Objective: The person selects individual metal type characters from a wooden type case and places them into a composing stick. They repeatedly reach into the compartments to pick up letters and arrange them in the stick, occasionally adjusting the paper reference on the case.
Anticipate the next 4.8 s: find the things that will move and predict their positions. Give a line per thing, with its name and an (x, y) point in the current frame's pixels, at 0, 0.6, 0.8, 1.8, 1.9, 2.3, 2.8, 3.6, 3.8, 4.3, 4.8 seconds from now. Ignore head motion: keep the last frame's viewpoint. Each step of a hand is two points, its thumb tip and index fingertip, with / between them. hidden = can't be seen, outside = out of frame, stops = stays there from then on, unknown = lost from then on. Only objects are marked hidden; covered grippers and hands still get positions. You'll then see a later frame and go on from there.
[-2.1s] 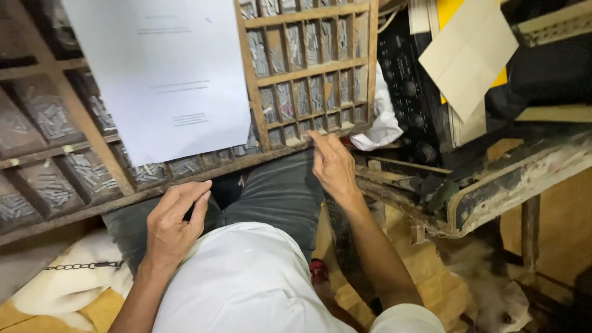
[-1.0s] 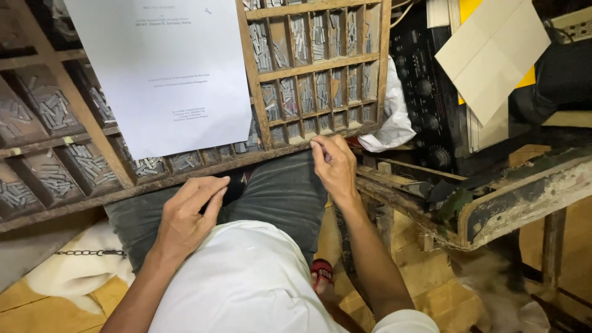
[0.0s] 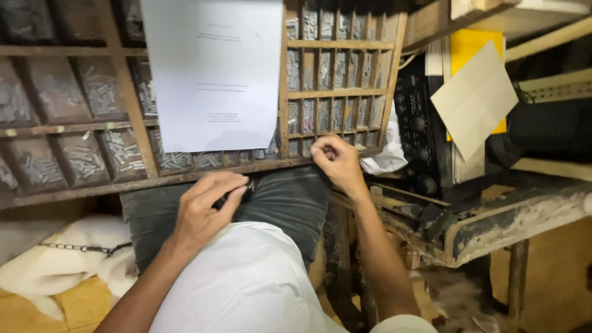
white printed paper sheet: (215, 65) (215, 65) (215, 65) (215, 65) (215, 65) (215, 65) (215, 65) (215, 65) (215, 65) (185, 53) (289, 57)
small row of metal type: (248, 186) (259, 191) (261, 194) (195, 192) (182, 191) (175, 196) (169, 200) (187, 193) (196, 194) (191, 191) (177, 190)
small metal type piece: (316, 148) (276, 179) hidden hidden hidden hidden hidden hidden hidden hidden hidden
small metal type piece: hidden hidden hidden hidden hidden hidden (211, 156) (214, 179) (202, 191) hidden hidden
left hand: (244, 188)/(249, 179) (261, 192)/(263, 176) (254, 200)/(260, 189) (194, 194)/(198, 187) (185, 192)/(184, 178) (178, 197)/(168, 177) (175, 201)/(166, 184) (190, 197)/(184, 183) (189, 198)/(190, 182) (190, 196)/(193, 190) (178, 193)/(182, 185)
right hand: (313, 151)/(313, 146) (282, 179)/(281, 172) (269, 183)/(261, 187) (248, 114)/(246, 93) (246, 141)/(241, 129) (210, 151)/(209, 136) (210, 159)/(214, 156) (220, 181)/(219, 172) (206, 195)/(197, 191) (241, 101)/(253, 69) (292, 100)/(300, 95)

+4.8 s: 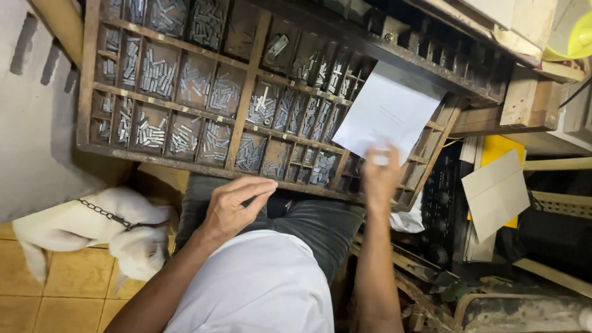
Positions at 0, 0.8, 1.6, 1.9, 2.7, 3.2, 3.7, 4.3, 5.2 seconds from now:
small row of metal type: (273, 188) (265, 184) (283, 198) (315, 189) (308, 189) (308, 192) (307, 190) (304, 178) (314, 174)
left hand: (271, 190)/(280, 185) (266, 188)/(269, 171) (277, 201)/(285, 184) (296, 144)/(307, 133) (288, 184)/(300, 173) (285, 188)/(301, 178) (287, 190)/(306, 177) (295, 189)/(305, 168) (309, 180)/(315, 165)
right hand: (364, 147)/(372, 145) (291, 157)/(300, 150) (290, 198)/(288, 195) (312, 188)/(312, 186) (316, 191)/(315, 183) (315, 196)/(316, 189) (314, 189)/(312, 189) (308, 181)/(305, 183) (317, 178)/(321, 169)

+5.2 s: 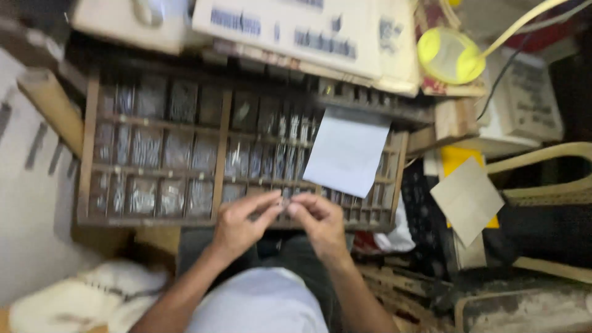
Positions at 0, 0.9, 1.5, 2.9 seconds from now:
small row of metal type: (285, 203) (280, 206) (279, 207) (340, 23)
left hand: (281, 208)/(282, 194) (278, 209)/(277, 194) (276, 210)/(276, 194) (308, 21)/(312, 32)
right hand: (289, 206)/(292, 198) (283, 206)/(288, 198) (283, 207)/(287, 199) (350, 28)/(354, 25)

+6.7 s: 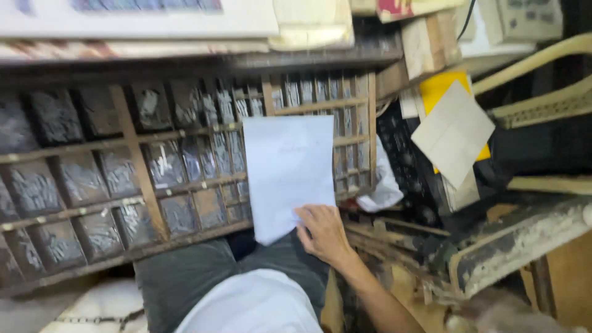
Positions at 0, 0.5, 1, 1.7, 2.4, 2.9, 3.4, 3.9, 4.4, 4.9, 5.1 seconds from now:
white printed paper sheet: (290, 174) (294, 162) (293, 157) (293, 157) (293, 157) (293, 157) (297, 158) (241, 154) (209, 170) (204, 167) (204, 167)
small row of metal type: hidden hidden hidden hidden hidden (182, 240) (219, 240) (212, 239) hidden hidden hidden
right hand: (302, 224)/(296, 214) (272, 205)/(276, 178) (292, 218)/(294, 206) (226, 211)/(221, 205) (122, 181)/(121, 175) (185, 242)/(182, 242) (306, 203)/(335, 181) (274, 200)/(275, 193) (253, 205)/(254, 190) (288, 136)/(288, 134) (286, 138)/(289, 136)

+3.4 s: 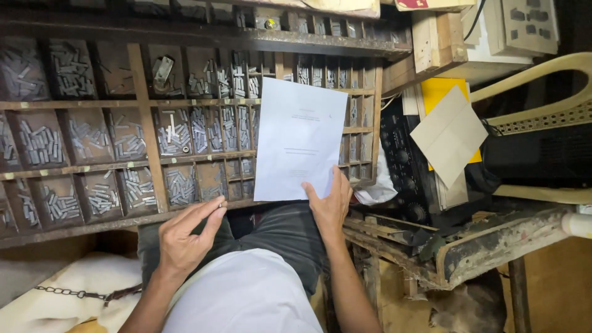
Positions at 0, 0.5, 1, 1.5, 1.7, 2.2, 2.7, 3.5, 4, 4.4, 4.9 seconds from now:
white printed paper sheet: (301, 141) (247, 131) (217, 140) (212, 136) stops
small metal type piece: hidden hidden hidden hidden hidden (294, 115) (308, 118) (339, 149) (334, 150) (319, 110) hidden
left hand: (223, 211)/(222, 200) (214, 210)/(215, 199) (217, 201)/(220, 192) (213, 185)/(218, 178) (213, 184)/(217, 176) (213, 184)/(217, 177) (215, 182)/(218, 176) (214, 180)/(215, 174) (215, 180)/(216, 175) (211, 184)/(213, 177) (222, 193)/(225, 185)
right hand: (305, 184)/(335, 167) (275, 179)/(276, 173) (256, 179)/(258, 166) (294, 118)/(294, 116) (292, 120)/(295, 118) (298, 118)/(295, 114) (309, 118)/(309, 117) (343, 156)/(340, 147) (337, 156)/(334, 149) (317, 117)/(316, 109) (294, 126)/(293, 123)

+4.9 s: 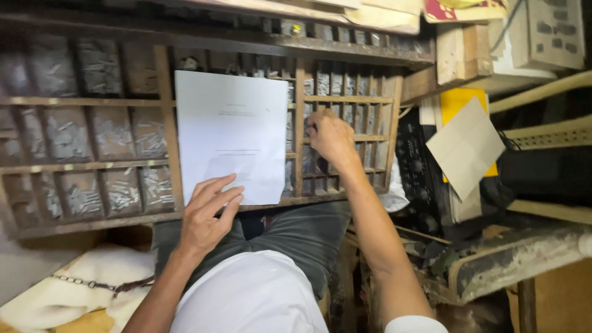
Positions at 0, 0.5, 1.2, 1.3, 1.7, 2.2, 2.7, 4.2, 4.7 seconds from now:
small row of metal type: hidden (239, 208) (240, 207) (243, 205) (270, 199) (293, 205) (269, 203) (254, 210) (241, 198)
small metal type piece: hidden (334, 139) (320, 135) (317, 154) (305, 186) (296, 203) hidden hidden hidden
small metal type piece: hidden hidden hidden hidden hidden hidden (337, 127) (330, 153) (326, 124)
left hand: (239, 197)/(243, 189) (237, 214)/(239, 204) (238, 214)/(241, 204) (241, 213)/(244, 202) (267, 201)/(275, 196) (282, 215)/(297, 208) (257, 214)/(267, 201) (252, 215)/(255, 207) (243, 200)/(234, 179)
right hand: (311, 132)/(310, 129) (332, 144)/(329, 143) (315, 142)/(314, 145) (312, 159)/(310, 160) (311, 188)/(312, 181) (296, 206)/(293, 208) (339, 129)/(338, 126) (332, 156)/(330, 151) (329, 128)/(330, 119)

